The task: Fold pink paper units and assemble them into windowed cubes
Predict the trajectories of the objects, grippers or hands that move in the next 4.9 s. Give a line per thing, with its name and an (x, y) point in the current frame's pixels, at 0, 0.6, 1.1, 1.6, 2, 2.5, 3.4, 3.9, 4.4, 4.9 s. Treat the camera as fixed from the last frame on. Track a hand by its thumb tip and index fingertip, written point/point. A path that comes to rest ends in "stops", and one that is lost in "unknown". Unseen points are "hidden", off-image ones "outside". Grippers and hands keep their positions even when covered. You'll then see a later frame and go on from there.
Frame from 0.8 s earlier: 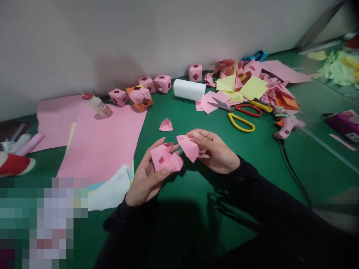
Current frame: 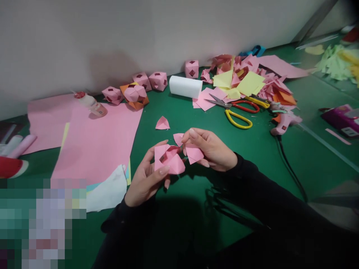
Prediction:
partly assembled pink paper cube: (168, 160) (173, 163) (176, 165) (178, 167) (178, 165) (178, 166) (158, 154) (153, 154) (164, 160) (168, 163)
folded pink paper unit: (194, 154) (188, 154) (192, 157) (190, 158) (188, 157) (187, 160) (187, 128) (185, 128) stops
folded pink paper unit: (162, 123) (162, 123) (162, 123) (162, 123) (162, 123) (162, 123) (162, 123) (161, 126) (176, 141) (180, 151)
left hand: (169, 165)/(167, 143) (180, 172)/(168, 143) (184, 175)/(174, 145) (173, 162)/(175, 148) (176, 163)/(176, 148) (179, 166)/(176, 151) (152, 152)/(147, 138) (146, 151)/(142, 138) (161, 160)/(158, 145) (161, 160)/(162, 144)
right hand: (187, 128)/(183, 144) (181, 138)/(187, 145) (179, 145)/(190, 150) (177, 146)/(190, 149) (175, 146)/(187, 147) (176, 150)/(184, 147) (184, 131)/(188, 123) (165, 124)/(162, 123) (194, 135)/(187, 133) (186, 149)/(186, 135)

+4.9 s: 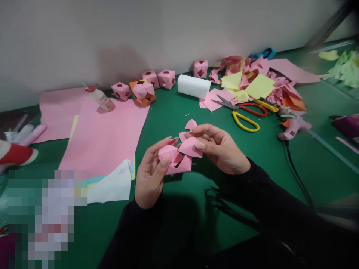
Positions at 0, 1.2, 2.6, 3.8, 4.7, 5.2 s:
partly assembled pink paper cube: (174, 160) (177, 160) (179, 164) (180, 164) (177, 167) (176, 167)
folded pink paper unit: (191, 147) (187, 155) (186, 157) (186, 157) (184, 159) (182, 161)
left hand: (168, 156)/(170, 141) (179, 166)/(175, 145) (174, 161)/(176, 143) (165, 158)/(175, 143) (166, 156)/(174, 151) (170, 158)/(176, 152)
right hand: (194, 147)/(193, 133) (191, 155)/(191, 142) (191, 159)/(187, 145) (190, 156)/(189, 144) (188, 153)/(184, 142) (189, 153)/(184, 140)

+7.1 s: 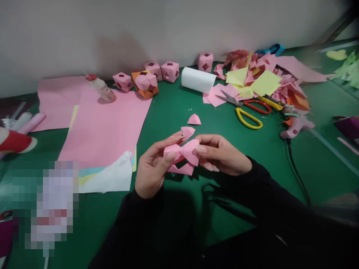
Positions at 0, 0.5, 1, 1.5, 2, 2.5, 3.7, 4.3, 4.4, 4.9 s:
partly assembled pink paper cube: (178, 160) (178, 161) (179, 161) (179, 162) (167, 153) (169, 153) (172, 154) stops
folded pink paper unit: (191, 152) (191, 152) (192, 151) (190, 153) (206, 140) hidden hidden hidden hidden hidden
folded pink paper unit: (188, 132) (188, 132) (188, 132) (188, 132) (188, 132) (187, 132) (185, 146) (183, 149) stops
left hand: (175, 153)/(180, 141) (175, 153)/(180, 142) (177, 153)/(182, 141) (179, 154)/(183, 142) (156, 141)/(165, 134) (161, 141)/(167, 135) (167, 145)/(172, 137) (170, 148)/(175, 137) (171, 149)/(174, 137) (170, 152)/(175, 138)
right hand: (194, 149)/(192, 153) (194, 152)/(191, 153) (194, 150)/(191, 152) (193, 155)/(191, 157) (202, 133)/(197, 130) (185, 136)/(190, 127) (188, 144)/(189, 140) (185, 147)/(183, 141) stops

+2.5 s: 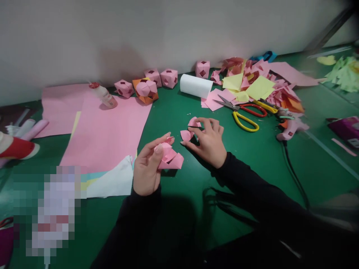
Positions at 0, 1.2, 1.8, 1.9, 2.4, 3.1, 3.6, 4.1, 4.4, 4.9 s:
partly assembled pink paper cube: (169, 157) (172, 157) (173, 159) (173, 158) (174, 159) stops
folded pink paper unit: (186, 136) (185, 150) stops
left hand: (162, 145)/(167, 140) (167, 149)/(172, 141) (171, 152)/(175, 141) (171, 153)/(173, 141) (170, 156)/(175, 142) (166, 155)/(175, 144) (161, 154)/(173, 146) (162, 154)/(171, 144) (165, 157)/(173, 145) (164, 153)/(173, 145)
right hand: (185, 139)/(189, 131) (187, 148)/(188, 144) (185, 151)/(182, 145) (184, 150)/(181, 143) (185, 151)/(181, 143) (187, 152)/(182, 143) (187, 152)/(182, 144) (186, 152)/(181, 143) (186, 153)/(181, 143) (186, 149)/(181, 140)

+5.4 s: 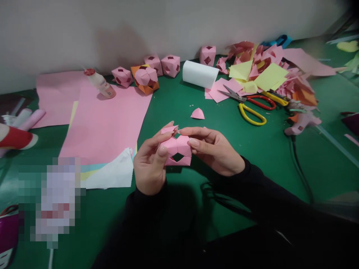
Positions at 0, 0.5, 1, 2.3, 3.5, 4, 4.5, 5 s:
partly assembled pink paper cube: (177, 151) (177, 148) (183, 134) (185, 136) (183, 136) (183, 136) (182, 136) (191, 145)
folded pink paper unit: (184, 145) (184, 143) (188, 132) (189, 132) (186, 132) (186, 133) (185, 135) hidden
left hand: (166, 148)/(173, 138) (164, 149)/(172, 131) (195, 155)/(178, 139) (196, 157)/(184, 143) (193, 154)/(179, 141) (191, 153)/(180, 140) (190, 152)/(180, 140) (190, 162)/(187, 148)
right hand: (187, 143)/(182, 134) (189, 139)/(182, 130) (191, 133)/(193, 121) (188, 139)/(190, 123) (188, 134)/(189, 126) (187, 135)/(189, 128) (186, 137)/(188, 129) (196, 167)/(186, 123)

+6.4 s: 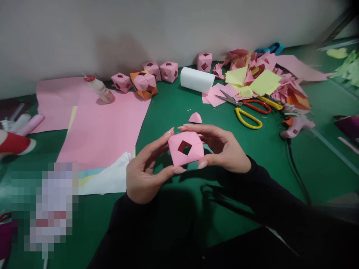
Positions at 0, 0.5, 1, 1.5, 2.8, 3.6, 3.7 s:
partly assembled pink paper cube: (186, 148) (178, 146) (176, 149) (177, 151) (185, 158) (181, 144) (181, 144)
left hand: (186, 171)/(172, 136) (169, 151)/(168, 128) (179, 156)/(176, 134) (161, 148)/(169, 125) (177, 152)/(178, 161) (183, 156)/(171, 135) (182, 155)/(172, 135)
right hand: (193, 171)/(187, 129) (182, 173)/(183, 136) (182, 165)/(180, 132) (178, 175)/(177, 134) (187, 159)/(181, 146) (185, 151)/(184, 133) (185, 151)/(183, 132)

